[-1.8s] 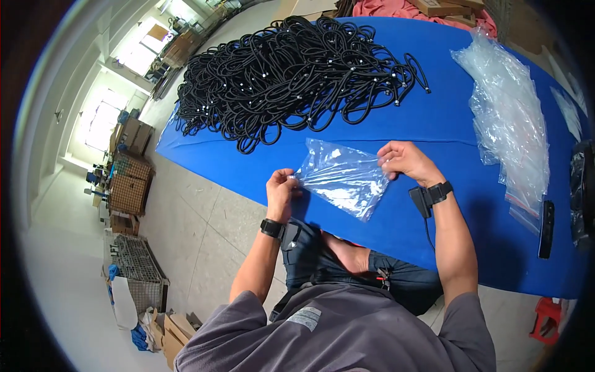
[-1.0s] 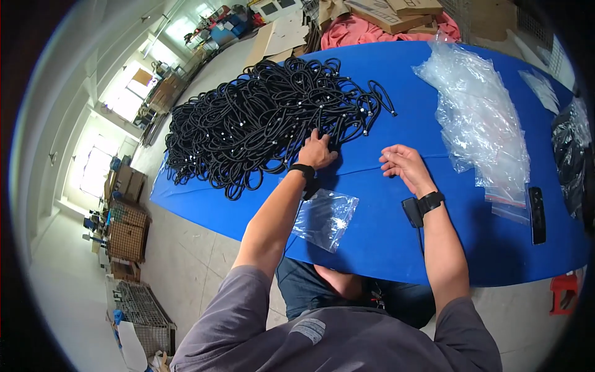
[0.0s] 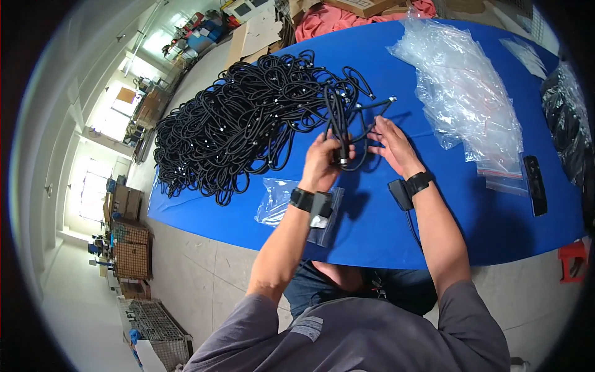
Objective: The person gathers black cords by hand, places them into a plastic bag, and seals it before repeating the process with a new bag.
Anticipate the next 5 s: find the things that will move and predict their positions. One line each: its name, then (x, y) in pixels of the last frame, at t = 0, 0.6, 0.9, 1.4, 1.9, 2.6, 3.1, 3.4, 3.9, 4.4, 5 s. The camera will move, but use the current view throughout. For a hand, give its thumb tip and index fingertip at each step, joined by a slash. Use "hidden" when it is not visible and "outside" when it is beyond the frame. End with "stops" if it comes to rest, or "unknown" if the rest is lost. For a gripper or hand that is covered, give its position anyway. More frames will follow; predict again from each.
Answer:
clear plastic zip bag: (297, 210) (292, 213) (254, 193) stops
bundle of black cord loops: (342, 130) (354, 152) (339, 156) (342, 159) (354, 155) (351, 173) (353, 177) (352, 179) (360, 174) (350, 173) (348, 181)
left hand: (339, 138)/(339, 130) (320, 208)/(299, 186) (278, 186)/(262, 171) (322, 146)/(320, 142) (346, 152)/(346, 143) (336, 155)/(342, 148) (335, 152)/(342, 151) (336, 157)/(340, 154) (333, 158)/(338, 152) (329, 152)/(334, 148) (333, 152)/(341, 147)
right hand: (380, 118)/(374, 120) (370, 138)/(377, 123) (356, 148)/(360, 130) (362, 152)/(365, 131) (362, 162)/(367, 141) (398, 170)/(402, 160) (387, 164)/(389, 156) (376, 179)/(379, 173) (385, 175)/(395, 169) (366, 163)/(369, 164) (342, 160)/(343, 153)

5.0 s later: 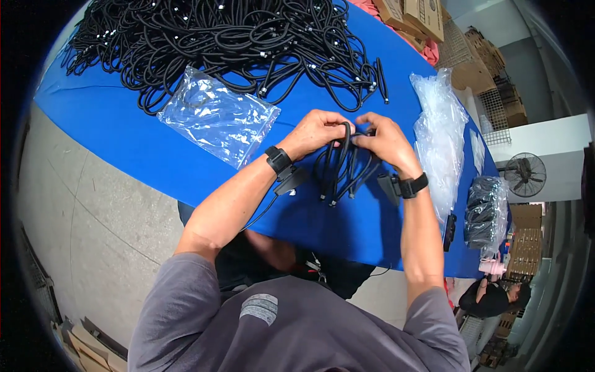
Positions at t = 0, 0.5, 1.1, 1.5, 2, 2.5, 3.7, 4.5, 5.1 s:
bundle of black cord loops: (342, 163) (334, 151) (319, 146) stops
left hand: (348, 128)/(354, 127) (342, 120)/(348, 111) (332, 114)/(337, 112) (333, 107)/(337, 109) (335, 111)/(340, 111) (332, 110)/(337, 110) (329, 112)/(335, 111) (330, 114)/(335, 115) (333, 114)/(337, 115)
right hand: (355, 143)/(354, 134) (345, 122)/(346, 109) (335, 145)/(340, 133) (350, 149)/(348, 142) (354, 99)/(361, 87) (380, 160)/(382, 147) (431, 161)/(427, 154) (445, 147)/(448, 132) (355, 170)/(353, 167)

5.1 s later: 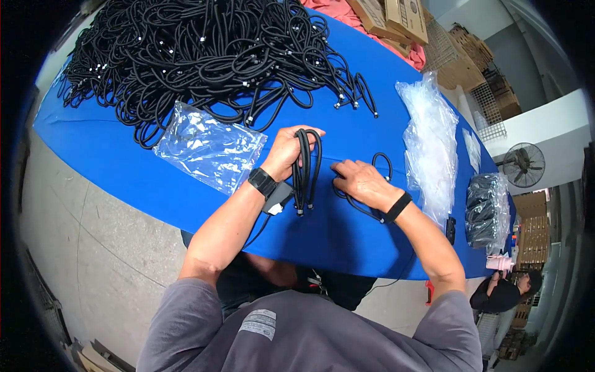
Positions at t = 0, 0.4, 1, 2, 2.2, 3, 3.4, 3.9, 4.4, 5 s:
right hand: (344, 187)/(342, 184) (368, 163)/(368, 159) (316, 139)/(312, 135) (347, 122)/(353, 109) (348, 155)/(352, 140) (385, 177)/(396, 179) (377, 139)/(384, 138) (383, 126)/(387, 129) (402, 139)/(403, 143) (328, 134)/(330, 142)

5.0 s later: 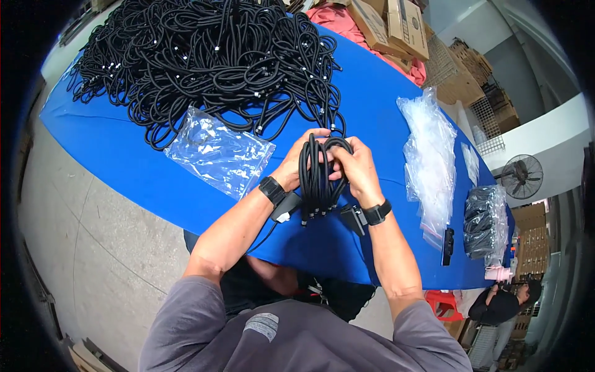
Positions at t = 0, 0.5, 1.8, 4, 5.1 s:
left hand: (331, 150)/(333, 141) (319, 138)/(321, 135) (320, 141)/(317, 139) unknown
right hand: (333, 145)/(335, 153) (332, 132)/(343, 124) (370, 181)/(383, 175) (359, 158)/(362, 159) (391, 142)/(399, 144)

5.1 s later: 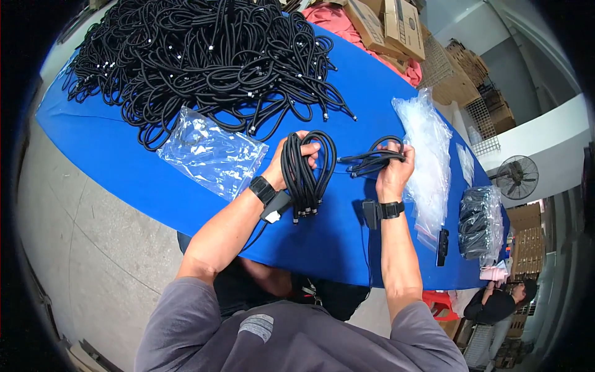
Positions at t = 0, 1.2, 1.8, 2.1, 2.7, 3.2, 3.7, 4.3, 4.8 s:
right hand: (387, 144)/(395, 146) (378, 144)/(377, 140) (369, 142)/(367, 139) (351, 134)/(357, 130) (308, 136)/(307, 133) (334, 125)/(341, 119) (359, 202)/(362, 204) (386, 178)/(382, 177) (408, 185)/(405, 181)

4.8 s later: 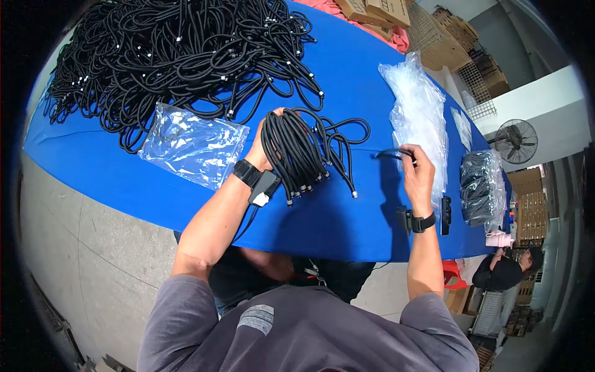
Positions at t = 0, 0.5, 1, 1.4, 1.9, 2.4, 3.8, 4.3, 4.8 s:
bundle of black cord loops: (294, 153) (296, 152) (297, 151) (298, 154) (299, 156) (293, 219) (342, 190) (345, 183) (343, 177)
left hand: (287, 113)/(298, 117) (289, 114)/(298, 116) (290, 113)/(298, 115) (288, 112)/(298, 115) (293, 113)/(302, 115) (300, 184)/(298, 171) (348, 178)/(351, 164) (342, 164)/(342, 156) (348, 153)/(346, 130)
right hand: (403, 153)/(399, 149) (352, 140)/(342, 132) (378, 136)/(380, 132) (366, 131)/(368, 128) (406, 118)/(409, 114) (367, 125)/(367, 118) (360, 151)/(359, 141) (354, 148)/(345, 143) (356, 144)/(342, 148)

